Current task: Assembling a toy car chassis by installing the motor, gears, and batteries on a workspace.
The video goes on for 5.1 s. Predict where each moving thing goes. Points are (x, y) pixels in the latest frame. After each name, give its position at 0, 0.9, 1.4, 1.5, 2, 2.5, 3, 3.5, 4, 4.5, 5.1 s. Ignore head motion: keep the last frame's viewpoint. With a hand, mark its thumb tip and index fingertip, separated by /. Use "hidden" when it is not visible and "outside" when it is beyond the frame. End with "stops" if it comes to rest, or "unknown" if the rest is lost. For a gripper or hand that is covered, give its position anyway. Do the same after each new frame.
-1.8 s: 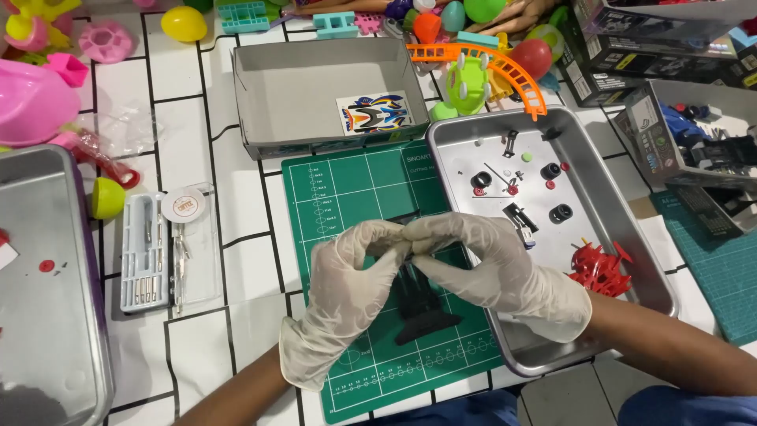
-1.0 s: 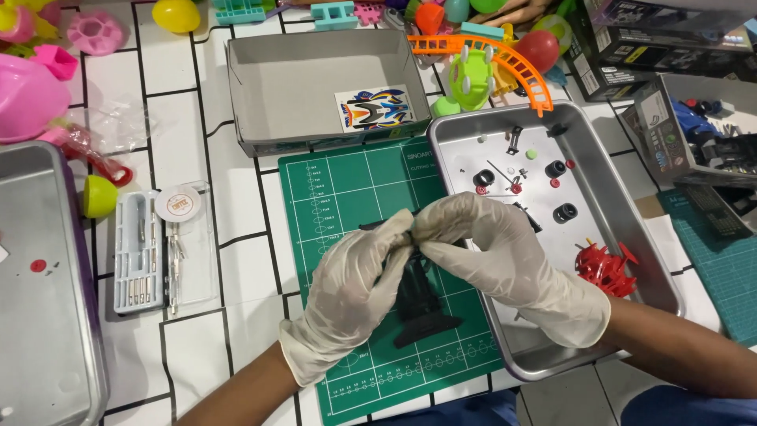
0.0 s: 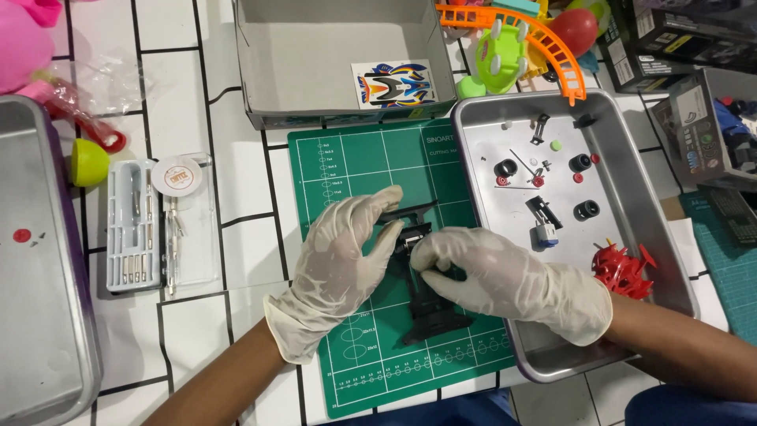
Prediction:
small metal terminal contact: (413, 240) (436, 233) (442, 231) (442, 237) (435, 234) (428, 236) (423, 237) (419, 239) (417, 235) (409, 230) (407, 237)
left hand: (402, 222)/(400, 196) (431, 243)/(439, 236) (435, 253)/(436, 236) (439, 252)/(438, 232) (433, 233)/(426, 223) (452, 230)/(432, 224) (420, 238)/(418, 203) (409, 275)/(390, 224) (411, 270)/(385, 223) (411, 272)/(389, 222) (406, 271)/(395, 211)
right hand: (426, 273)/(415, 266) (434, 239)/(450, 210) (446, 230)/(453, 217) (447, 231)/(457, 217) (446, 234)/(451, 217) (435, 238)/(443, 215) (438, 230)/(443, 230) (436, 246)/(444, 254) (427, 243)/(440, 250) (430, 241)/(433, 251) (432, 246)/(438, 256)

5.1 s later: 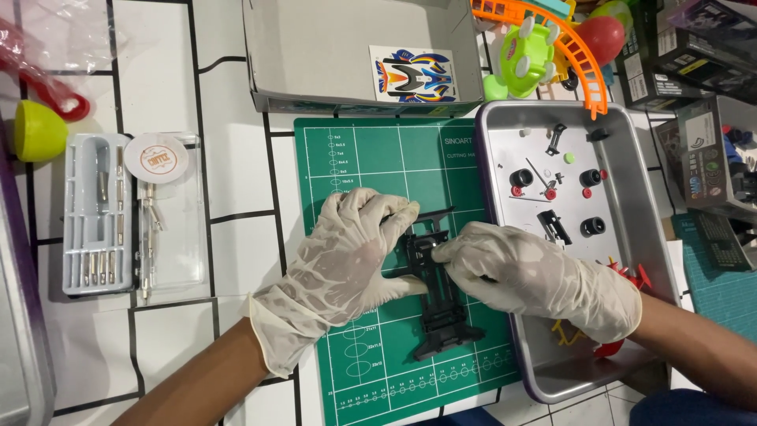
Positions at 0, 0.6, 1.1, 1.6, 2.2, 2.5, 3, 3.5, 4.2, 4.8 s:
red toy car body shell: (627, 280) (627, 280) (627, 280) (627, 280) (627, 280) (627, 280) (627, 280) (612, 309) (639, 318) (639, 318)
black rectangular plastic bracket: (554, 227) (554, 227) (554, 227) (554, 227) (554, 227) (554, 227) (554, 227) (554, 227) (565, 231) (572, 231)
left hand: (418, 286)/(412, 221) (422, 288)/(402, 233) (425, 290)/(412, 225) (419, 287)/(414, 219) (425, 286)/(405, 233) (425, 287)/(410, 229) (429, 311)/(425, 201) (434, 300)/(444, 209) (432, 283)/(433, 209) (426, 291)/(420, 217)
right hand: (453, 264)/(461, 276) (445, 275)/(466, 283) (436, 267)/(452, 278) (444, 270)/(461, 278) (449, 269)/(466, 276) (445, 265)/(455, 279) (537, 256)/(515, 221) (602, 357)/(599, 285) (577, 248)/(570, 215) (573, 197)/(555, 182)

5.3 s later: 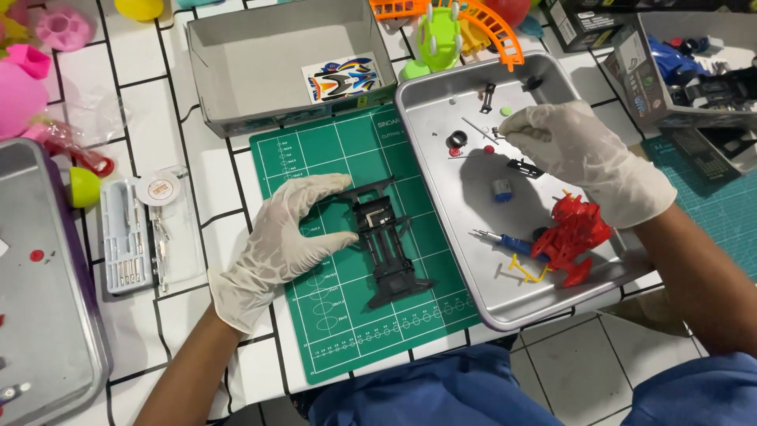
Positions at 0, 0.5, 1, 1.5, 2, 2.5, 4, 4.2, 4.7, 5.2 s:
small silver and blue motor: (502, 189) (502, 189) hidden hidden hidden (365, 216) (366, 213) (368, 208) (370, 212) (374, 218)
tiny white pinion gear: (452, 102) (452, 102) (452, 102) (421, 140) (391, 178) (362, 214) (372, 230) (364, 223) hidden hidden
left hand: (361, 241)/(351, 186) (357, 235)/(346, 183) (357, 231)/(347, 180) (356, 233)/(347, 188) (378, 216)/(355, 189) (368, 209)/(344, 191) (363, 229)/(350, 208) (350, 220)/(348, 207) (346, 210)/(342, 186) (357, 223)/(349, 204)
right hand: (511, 140)/(503, 126) (527, 163)/(522, 156) (539, 148)/(526, 132) (458, 93)/(463, 79) (377, 212)/(379, 228) (378, 205)/(357, 205) (364, 215)/(350, 189) (363, 216)/(353, 184) (365, 221)/(351, 189) (373, 232)/(364, 199)

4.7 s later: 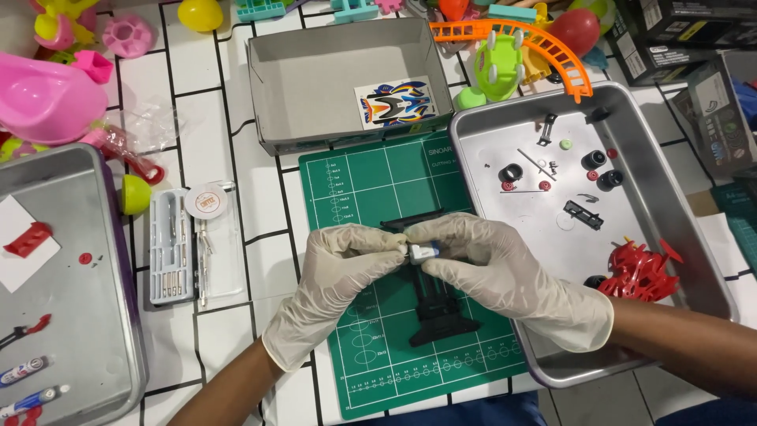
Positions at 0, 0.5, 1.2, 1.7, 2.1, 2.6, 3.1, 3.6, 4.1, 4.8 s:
small silver and blue motor: (423, 251) (428, 257) (426, 254) (422, 254) (429, 247) (429, 260) (430, 268) (431, 273) (433, 280) (435, 286)
left hand: (399, 248)/(394, 219) (410, 262)/(402, 241) (415, 268)/(411, 244) (409, 270)/(409, 251) (418, 266)/(415, 244) (415, 283)/(414, 255) (411, 279)/(415, 257) (414, 289)/(415, 271) (418, 294)/(417, 272) (423, 300)/(421, 282)
right hand: (421, 263)/(409, 228) (427, 274)/(421, 239) (422, 268)/(412, 236) (422, 269)/(407, 233) (427, 259)/(416, 205) (429, 263)/(419, 241) (428, 281)/(414, 255) (430, 279)/(422, 260) (433, 282)/(420, 269) (433, 289)/(418, 284)

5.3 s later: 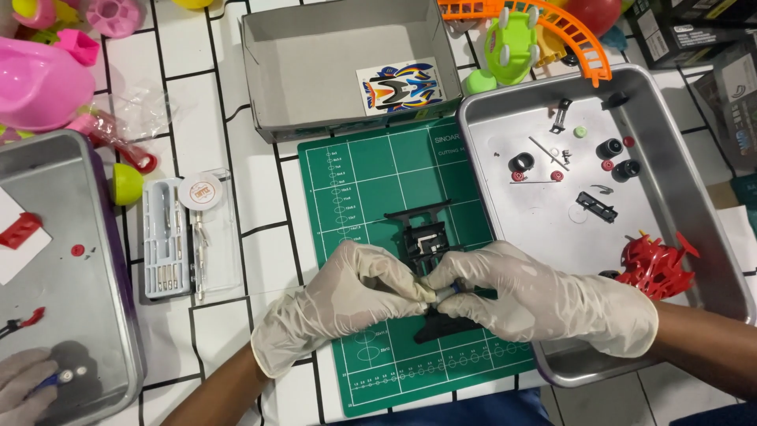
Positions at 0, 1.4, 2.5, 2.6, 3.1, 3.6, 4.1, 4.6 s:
small silver and blue motor: (447, 292) (438, 310) (432, 314) (444, 296) (442, 267) (440, 270) (444, 285) (436, 292)
tiny white pinion gear: hidden hidden hidden (417, 302) (425, 265) (419, 268) (423, 290) hidden
left hand: (430, 309)/(431, 285) (427, 325)/(437, 277) (414, 331)/(441, 265) (409, 324)/(440, 254) (429, 273)/(431, 270) (428, 280)/(423, 269) (371, 265)/(389, 180) (427, 239)/(441, 221)
right hand: (444, 302)/(431, 295) (483, 298)/(439, 285) (436, 323)/(418, 299) (444, 308)/(446, 268) (444, 275)/(429, 246) (433, 288)/(432, 241) (450, 289)/(429, 264) (447, 302)/(452, 301)

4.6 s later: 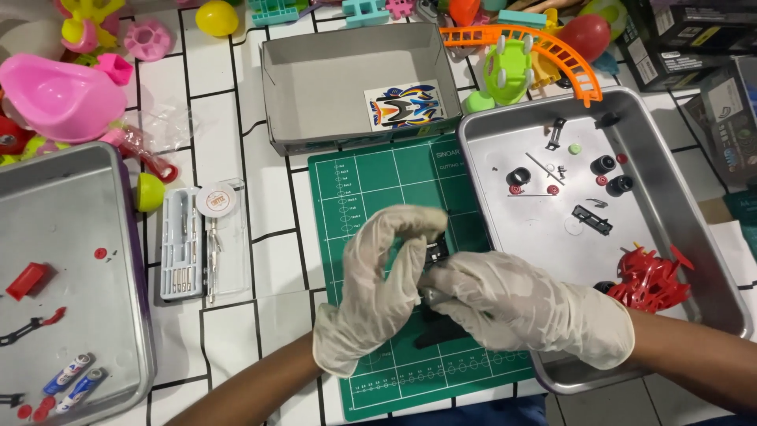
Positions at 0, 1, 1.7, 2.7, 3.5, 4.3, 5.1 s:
small silver and blue motor: (433, 293) (439, 296) (444, 301) (428, 255) (416, 249) (424, 265) (428, 265)
left hand: (421, 237)/(435, 221) (432, 305)/(429, 287) (430, 312)/(424, 305) (418, 271)/(410, 254) (407, 243)/(402, 268) (413, 261)/(410, 282) (418, 267)/(407, 269)
right hand: (443, 303)/(448, 303) (448, 302)/(430, 282) (444, 312)/(428, 292) (436, 269)/(423, 242) (428, 255)/(422, 232) (430, 277)/(424, 250) (436, 246)/(418, 247)

